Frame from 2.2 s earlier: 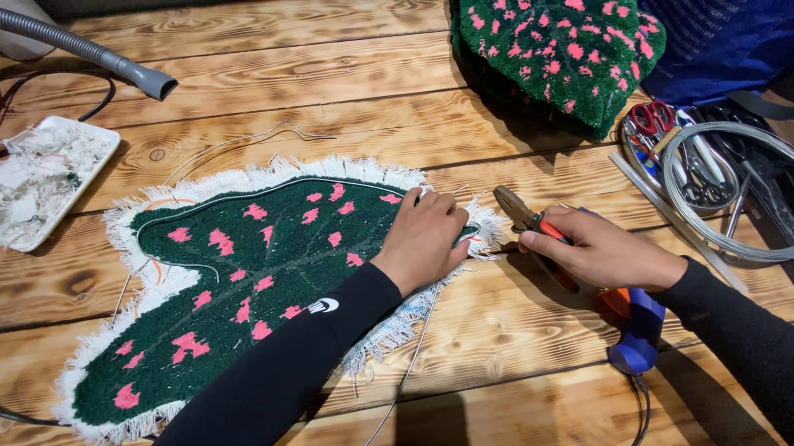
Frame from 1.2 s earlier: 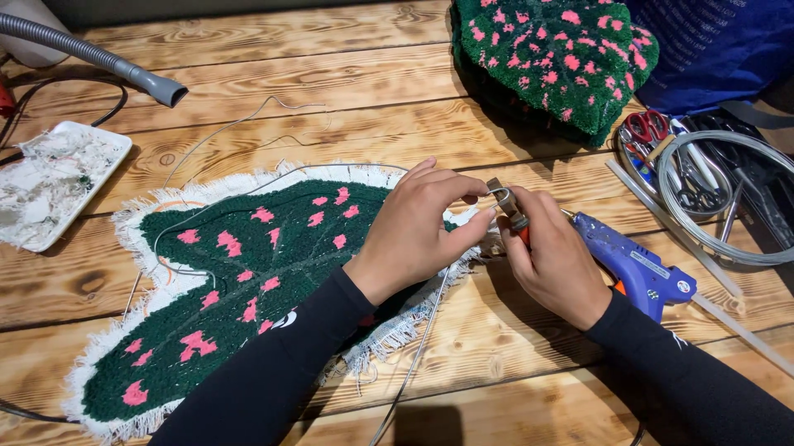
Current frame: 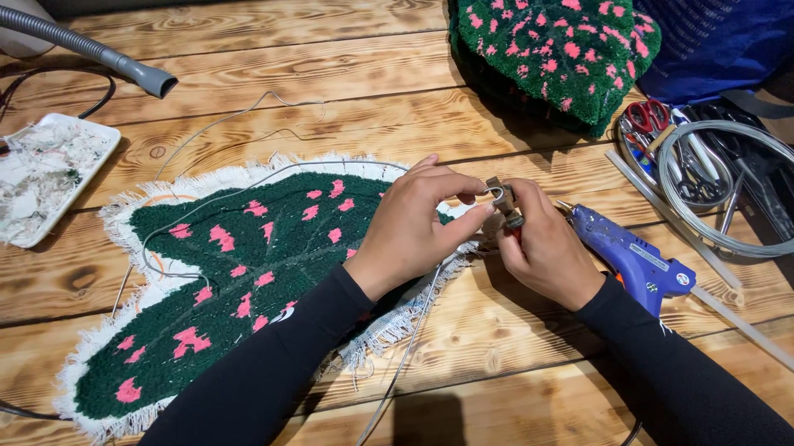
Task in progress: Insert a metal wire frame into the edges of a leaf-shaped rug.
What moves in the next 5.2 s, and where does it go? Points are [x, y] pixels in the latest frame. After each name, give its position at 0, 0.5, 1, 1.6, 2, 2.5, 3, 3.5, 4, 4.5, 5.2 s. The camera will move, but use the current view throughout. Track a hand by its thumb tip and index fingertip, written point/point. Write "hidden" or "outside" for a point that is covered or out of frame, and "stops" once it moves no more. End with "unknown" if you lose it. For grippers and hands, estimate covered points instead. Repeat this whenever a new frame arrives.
pliers with orange and black handles: [510, 214] [510, 219] [514, 220] [512, 222] [512, 218] [510, 210] [506, 203] [510, 202] [527, 192] [528, 196] [531, 207]
long bent silver wire: [305, 162] [305, 189] [308, 195] [306, 198] [308, 211] [311, 199] [317, 175] [317, 179] [321, 186] [317, 164] [319, 117]
left hand: [486, 209]/[479, 194] [484, 217]/[479, 204] [483, 206]/[490, 205] [483, 207]/[484, 213] [485, 214]/[461, 189] [466, 212]/[471, 206] [464, 213]/[464, 191] [471, 213]/[470, 185] [477, 219]/[480, 195] [418, 177]/[435, 177] [429, 158]/[444, 159]
right hand: [505, 230]/[506, 184] [505, 232]/[503, 193] [508, 233]/[507, 194] [505, 235]/[504, 203] [505, 228]/[505, 197] [505, 221]/[507, 190] [508, 214]/[512, 180] [500, 217]/[498, 182] [499, 190]/[491, 203] [507, 188]/[487, 203] [506, 205]/[494, 217]

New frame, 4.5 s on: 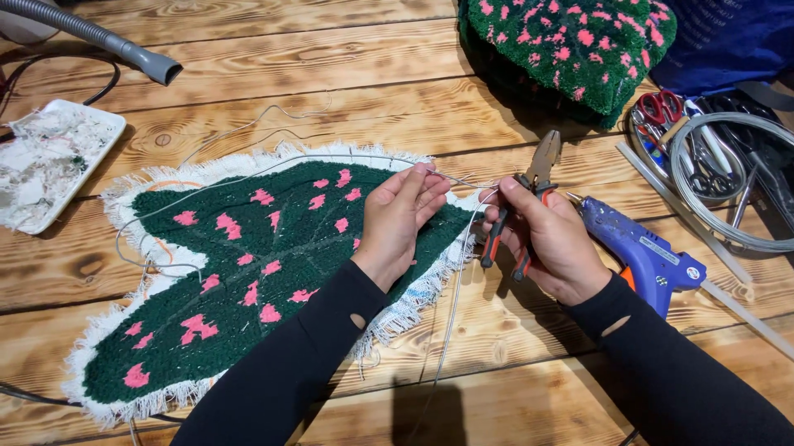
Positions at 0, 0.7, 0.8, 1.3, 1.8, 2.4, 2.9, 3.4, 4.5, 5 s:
pliers with orange and black handles: [531, 190] [534, 202] [534, 202] [514, 203] [506, 201] [529, 200] [522, 211] [511, 215] [493, 207] [494, 194]
long bent silver wire: [313, 155] [314, 106] [316, 111] [305, 112] [303, 130] [310, 129] [318, 151] [296, 161] [289, 170] [308, 168]
left hand: [418, 169]/[435, 169] [429, 150]/[445, 150] [430, 152]/[442, 153] [434, 157]/[440, 157] [432, 159]/[438, 157] [426, 155]/[433, 147] [440, 183]/[453, 188] [168, 190]/[169, 189] [170, 246]/[165, 216] [173, 246]/[157, 203]
right hand: [509, 182]/[489, 196] [508, 199]/[495, 211] [507, 198]/[497, 212] [493, 213]/[507, 195] [487, 207]/[503, 198] [511, 192]/[493, 199] [505, 202]/[489, 211] [491, 209]/[471, 222] [466, 222]/[489, 241] [471, 222]/[478, 223]

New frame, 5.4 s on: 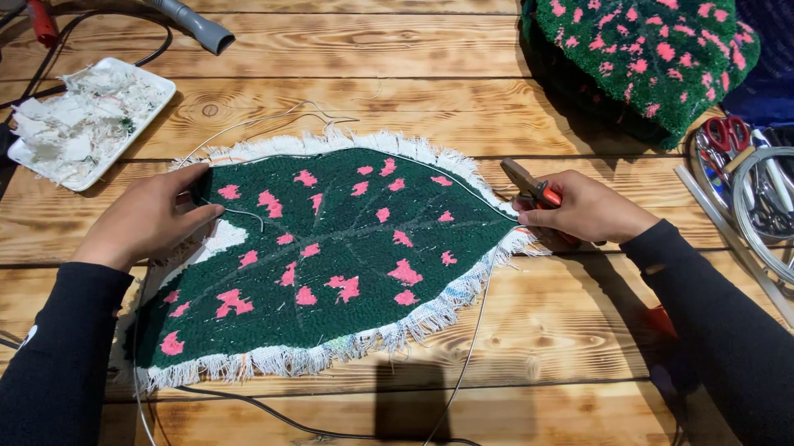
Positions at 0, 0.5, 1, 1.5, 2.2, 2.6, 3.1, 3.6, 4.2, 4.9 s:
pliers with orange and black handles: [541, 196] [535, 190] [532, 186] [534, 186] [529, 185] [532, 186] stops
left hand: [218, 213]/[208, 171] [215, 214]/[203, 172] [205, 205]/[203, 167] [202, 203]/[200, 168] [197, 200]/[214, 166] [194, 187]/[206, 168] [201, 187]/[204, 163] [197, 180]/[204, 158] [190, 181]/[193, 165] [188, 177]/[191, 165]
right hand: [520, 221]/[525, 216] [516, 219]/[526, 222] [517, 223]/[531, 209] [512, 223]/[528, 211] [515, 218]/[529, 204] [516, 221]/[538, 203] [514, 221]/[532, 208] [518, 219]/[538, 203] [514, 215]/[539, 209] [518, 213]/[539, 202]

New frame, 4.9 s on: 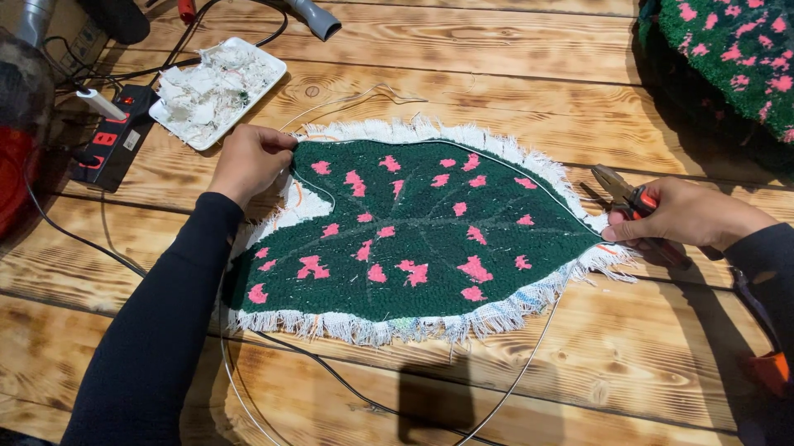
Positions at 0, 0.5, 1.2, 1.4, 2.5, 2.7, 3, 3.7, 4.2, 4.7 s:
pliers with orange and black handles: [636, 203] [638, 203] [637, 204] [637, 204] [644, 214] stops
left hand: [288, 155]/[291, 144] [330, 210]/[298, 150] [335, 221]/[301, 155] [335, 221]/[299, 167] [341, 220]/[294, 164] [349, 219]/[298, 170] [407, 195]/[362, 178] [602, 283]/[600, 265] [586, 276]/[601, 248] [578, 270]/[606, 250]
right hand: [611, 232]/[636, 224] [612, 232]/[633, 226] [607, 239]/[636, 229] [606, 238]/[627, 232] [613, 234]/[623, 244] [616, 231]/[616, 246] [617, 230]/[614, 241] [626, 224]/[616, 229] [622, 230]/[613, 232] [626, 227]/[612, 224]

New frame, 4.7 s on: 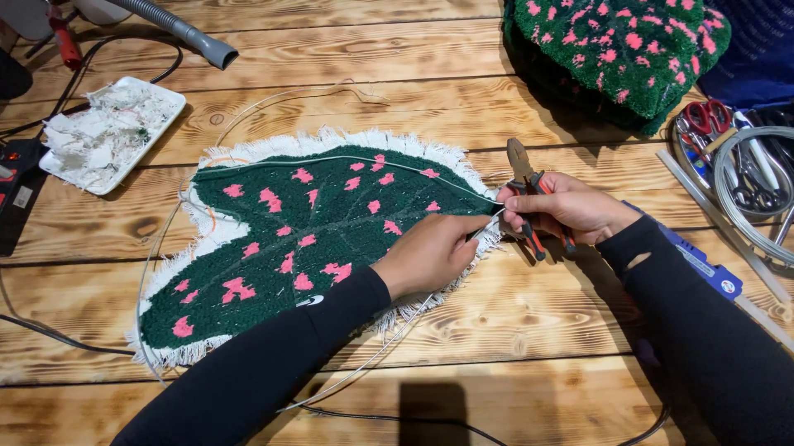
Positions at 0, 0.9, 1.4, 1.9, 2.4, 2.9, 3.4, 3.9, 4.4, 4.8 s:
long bent silver wire: [349, 156] [360, 131] [355, 122] [358, 142] stops
left hand: [473, 245]/[495, 222] [471, 237]/[481, 222] [474, 244]/[482, 230] [477, 241]/[469, 174] [478, 237]/[477, 185] stops
right hand: [512, 201]/[503, 201] [516, 202]/[511, 204] [521, 203]/[513, 201] [510, 204]/[514, 214] [511, 205]/[519, 215] [510, 203]/[522, 213] [509, 206]/[522, 212] [517, 211]/[520, 205] [507, 217]/[514, 203] [509, 217]/[513, 203]

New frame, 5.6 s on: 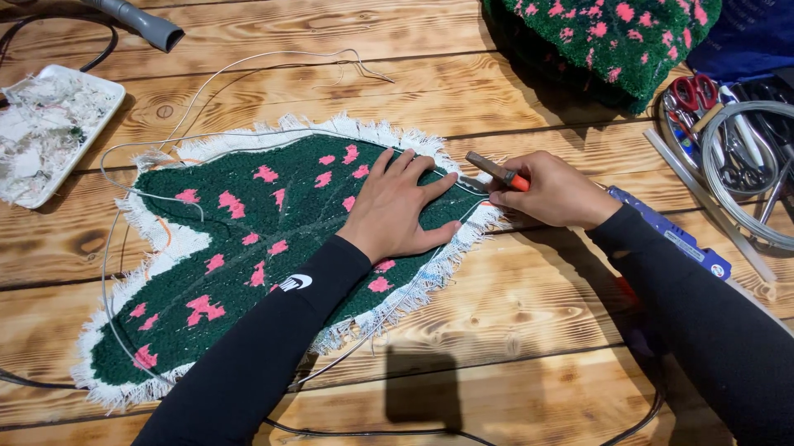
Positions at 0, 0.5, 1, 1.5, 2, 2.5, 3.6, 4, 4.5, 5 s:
pliers with orange and black handles: [509, 177] [509, 174] [508, 172] [505, 170] [498, 163] stops
left hand: [455, 227]/[452, 176] [456, 229]/[439, 179] [455, 229]/[442, 173] [457, 226]/[458, 186] [454, 230]/[456, 185] [440, 267]/[450, 224] [431, 265]/[457, 222] [424, 260]/[453, 232] [425, 265]/[433, 255] [402, 285]/[416, 266]

